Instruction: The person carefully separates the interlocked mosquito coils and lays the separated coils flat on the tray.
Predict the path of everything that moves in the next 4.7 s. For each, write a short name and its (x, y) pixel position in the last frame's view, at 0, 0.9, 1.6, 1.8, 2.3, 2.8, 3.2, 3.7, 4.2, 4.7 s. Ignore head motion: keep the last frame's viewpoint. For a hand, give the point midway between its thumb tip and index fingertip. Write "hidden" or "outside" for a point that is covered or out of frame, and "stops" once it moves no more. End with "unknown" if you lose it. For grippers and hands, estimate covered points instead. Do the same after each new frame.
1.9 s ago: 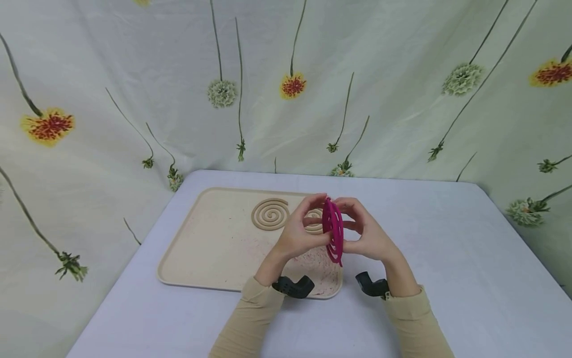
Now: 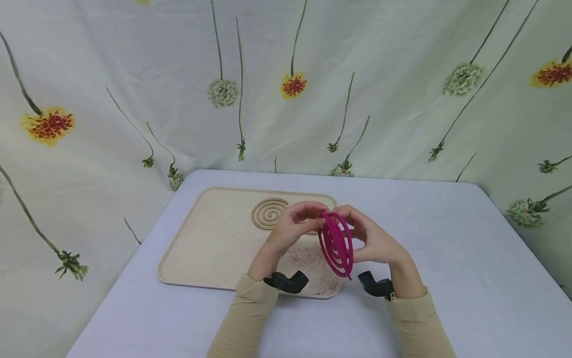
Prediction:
magenta spiral mosquito coil: (333, 242) (339, 229) (338, 223) (339, 224) (340, 230) (339, 229) (339, 229) (339, 228) (337, 231) (336, 232)
magenta spiral mosquito coil: (341, 243) (348, 230) (349, 226) (349, 226) (350, 231) stops
left hand: (312, 214) (315, 219) (317, 213) (318, 214) (320, 217) (317, 214) (321, 215) (328, 224) (322, 226) (322, 226)
right hand: (322, 237) (335, 222) (332, 218) (333, 218) (336, 223) (334, 224) (334, 225) (333, 222) (332, 227) (335, 229)

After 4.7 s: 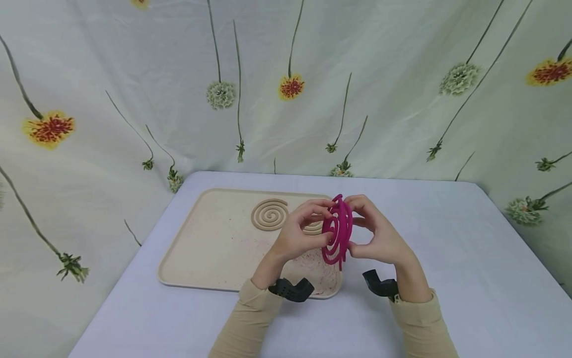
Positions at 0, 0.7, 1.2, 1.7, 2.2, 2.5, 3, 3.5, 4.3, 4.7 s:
magenta spiral mosquito coil: (333, 232) (330, 237) (333, 233) (336, 232) (331, 232) (332, 229) (335, 226) (337, 226) (318, 234) (318, 243)
magenta spiral mosquito coil: (343, 231) (344, 237) (341, 232) (343, 231) (343, 233) (342, 229) (341, 227) (344, 227) (349, 237) (354, 241)
left hand: (320, 226) (315, 230) (319, 227) (322, 227) (319, 227) (320, 224) (322, 221) (325, 222) (312, 228) (301, 228)

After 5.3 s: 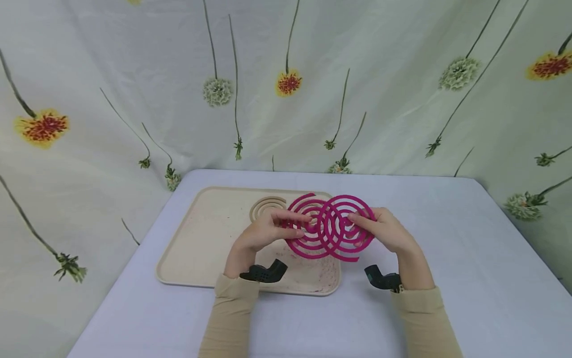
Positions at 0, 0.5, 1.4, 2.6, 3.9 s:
magenta spiral mosquito coil: (312, 226) (319, 193) (313, 193) (314, 226) (311, 224)
magenta spiral mosquito coil: (347, 226) (351, 192) (347, 194) (354, 231) (354, 211)
left hand: (296, 227) (302, 198) (296, 195) (297, 214) (292, 199)
right hand: (337, 222) (343, 194) (335, 196) (347, 232) (346, 212)

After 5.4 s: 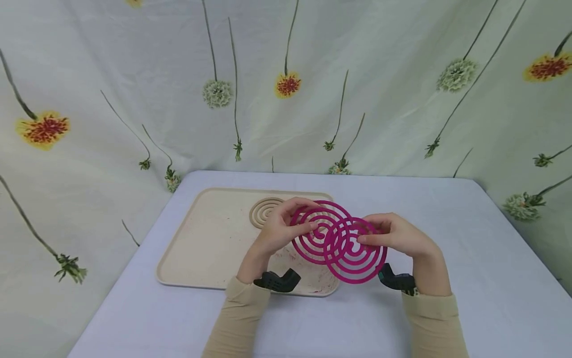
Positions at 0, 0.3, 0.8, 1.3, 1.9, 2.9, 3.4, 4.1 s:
magenta spiral mosquito coil: (321, 232) (326, 218) (317, 199) (321, 211) (314, 201) (289, 210) (269, 227) (262, 247)
magenta spiral mosquito coil: (356, 249) (352, 223) (345, 208) (352, 211) (350, 198) (349, 200) (327, 226) (321, 243)
left hand: (305, 215) (305, 213) (296, 201) (299, 210) (293, 203) (264, 207) (243, 216) (242, 232)
right hand: (346, 234) (346, 216) (340, 205) (345, 207) (344, 202) (353, 197) (329, 217) (322, 225)

